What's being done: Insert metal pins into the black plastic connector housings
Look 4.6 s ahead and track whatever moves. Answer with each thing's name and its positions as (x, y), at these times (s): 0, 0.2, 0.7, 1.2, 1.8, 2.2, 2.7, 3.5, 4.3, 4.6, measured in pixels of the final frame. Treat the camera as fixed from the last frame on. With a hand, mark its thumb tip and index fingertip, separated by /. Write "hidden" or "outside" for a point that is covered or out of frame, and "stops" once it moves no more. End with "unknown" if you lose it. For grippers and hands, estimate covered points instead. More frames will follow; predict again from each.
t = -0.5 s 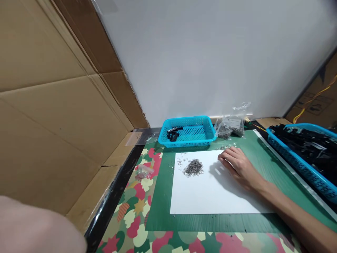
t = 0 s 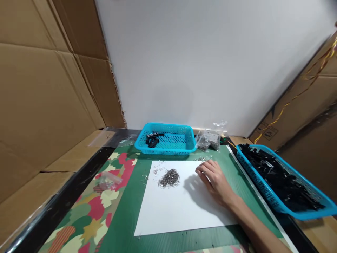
black plastic connector housing: (157, 134) (157, 134) (157, 134) (162, 136) (162, 136) (160, 129) (176, 160) (171, 168) (186, 177) (185, 178)
right hand: (202, 172)/(200, 176) (202, 170)/(200, 175) (199, 175)/(197, 181) (198, 180)/(197, 186) (198, 180)/(196, 188) (202, 175)/(201, 185) (186, 185)/(184, 187) (196, 175)/(199, 182) (194, 178)/(195, 183) (192, 180)/(194, 186)

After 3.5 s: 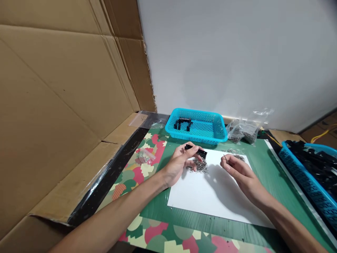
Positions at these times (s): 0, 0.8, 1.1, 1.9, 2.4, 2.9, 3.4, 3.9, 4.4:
black plastic connector housing: (197, 151) (212, 162) (211, 164) (216, 165) (218, 165) (219, 164) (219, 164) (219, 165) (221, 166)
thin metal pick tool: hidden (225, 161) (225, 165) (233, 186) (234, 195) (236, 197) (236, 195) (233, 199) (235, 199)
left hand: (200, 147)/(195, 152) (216, 171)/(218, 167) (216, 172)/(216, 175) (218, 176)/(220, 158) (219, 178)/(218, 153) (216, 174)/(220, 154) (218, 175)/(219, 158) (218, 178)/(219, 158) (217, 177)/(214, 156)
right hand: (224, 163)/(226, 170) (222, 165)/(222, 170) (220, 167)/(221, 173) (225, 175)/(223, 177) (224, 176)/(221, 179) (225, 176)/(223, 181) (227, 176)/(221, 179) (227, 180)/(219, 178) (227, 178)/(218, 176)

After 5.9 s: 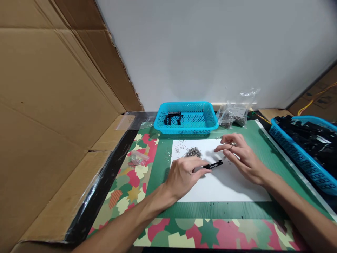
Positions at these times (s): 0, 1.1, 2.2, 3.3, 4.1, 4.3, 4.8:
black plastic connector housing: (213, 165) (210, 169) (211, 171) (207, 154) (209, 160) (210, 163) (210, 164)
thin metal pick tool: (232, 145) (215, 156) (217, 158) (241, 144) (235, 150) (228, 150) (223, 153)
left hand: (210, 171)/(210, 166) (212, 174)/(210, 174) (213, 174)/(213, 175) (205, 160)/(202, 156) (210, 168)/(211, 155) (212, 171)/(212, 159) (214, 173)/(215, 163)
right hand: (225, 151)/(217, 153) (212, 161)/(212, 168) (214, 165)/(214, 170) (237, 142)/(239, 151) (224, 157)/(226, 159) (218, 156)/(219, 158) (215, 156)/(217, 160)

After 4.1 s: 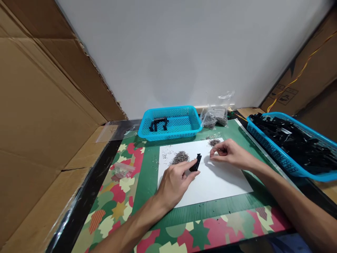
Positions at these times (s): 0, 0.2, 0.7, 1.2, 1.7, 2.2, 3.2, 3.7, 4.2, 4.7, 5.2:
black plastic connector housing: (196, 164) (197, 166) (198, 167) (198, 167) (198, 167) (200, 169) (205, 166) (284, 128) hidden hidden hidden
thin metal pick tool: (219, 150) (213, 151) (208, 154) (210, 158) (216, 144) (212, 149) (225, 134) (225, 136) (226, 138) (226, 141) (203, 159)
left hand: (197, 172)/(198, 159) (200, 174)/(200, 162) (202, 176)/(202, 166) (201, 175)/(202, 167) (200, 176)/(202, 165) (201, 176)/(205, 168) (204, 172)/(208, 163) (288, 130)/(289, 126) (248, 119)/(251, 114) (166, 123)/(162, 121) (165, 126)/(167, 117)
right hand: (210, 158)/(212, 160) (204, 158)/(206, 160) (202, 159)/(204, 163) (203, 160)/(204, 164) (210, 143)/(205, 151) (204, 152)/(211, 162) (217, 133)/(218, 146) (208, 136)/(211, 146) (215, 135)/(212, 143) (222, 138)/(228, 148) (200, 160)/(196, 161)

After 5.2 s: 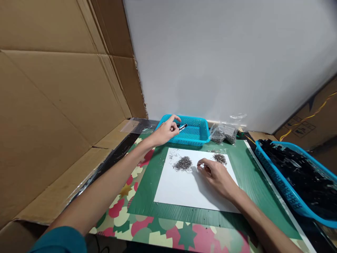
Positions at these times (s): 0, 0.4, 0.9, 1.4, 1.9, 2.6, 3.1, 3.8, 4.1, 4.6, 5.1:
black plastic connector housing: (181, 128) (180, 153) (194, 156) (194, 155) (194, 156) (197, 161) (198, 161) (198, 162) (198, 163) (200, 164) (202, 164)
thin metal pick tool: (205, 167) (201, 167) (207, 167) (205, 163) (208, 170) (207, 182) (204, 183) (204, 184) (204, 184) (207, 184) (211, 176)
left hand: (179, 130)/(182, 123) (184, 150)/(185, 157) (195, 169)/(196, 167) (196, 170)/(194, 169) (196, 167)/(195, 167) (198, 171)/(198, 154) (197, 170)/(199, 154) (197, 172)/(199, 155) (197, 173)/(199, 155) (198, 173)/(202, 160) (197, 166)/(201, 162)
right hand: (202, 166)/(198, 167) (195, 170)/(196, 173) (197, 170)/(198, 172) (194, 169)/(194, 173) (197, 168)/(197, 171) (205, 171)/(201, 174) (204, 171)/(202, 177) (204, 172)/(200, 176) (204, 172)/(201, 176) (204, 172)/(200, 175) (206, 167)/(202, 169)

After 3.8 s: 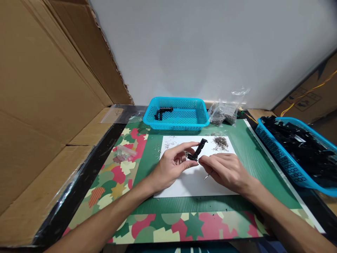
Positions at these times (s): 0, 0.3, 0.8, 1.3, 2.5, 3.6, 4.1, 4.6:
black plastic connector housing: (197, 151) (197, 151) (201, 153) (203, 152) (199, 163) (199, 164) (202, 161) (191, 145)
thin metal pick tool: (208, 175) (207, 175) (211, 175) (214, 164) (213, 147) (204, 150) (217, 141) (226, 147)
left hand: (198, 163)/(198, 143) (199, 164)/(199, 143) (200, 164)/(203, 149) (198, 157)/(201, 151) (196, 168)/(197, 165) (198, 168)/(195, 169) (197, 166)/(198, 162) (190, 154)/(190, 150)
right hand: (206, 162)/(202, 166) (206, 162)/(203, 166) (207, 162)/(201, 165) (208, 155)/(203, 158) (206, 149)/(207, 160) (198, 154)/(200, 160) (212, 142)/(213, 154) (216, 152)/(219, 154)

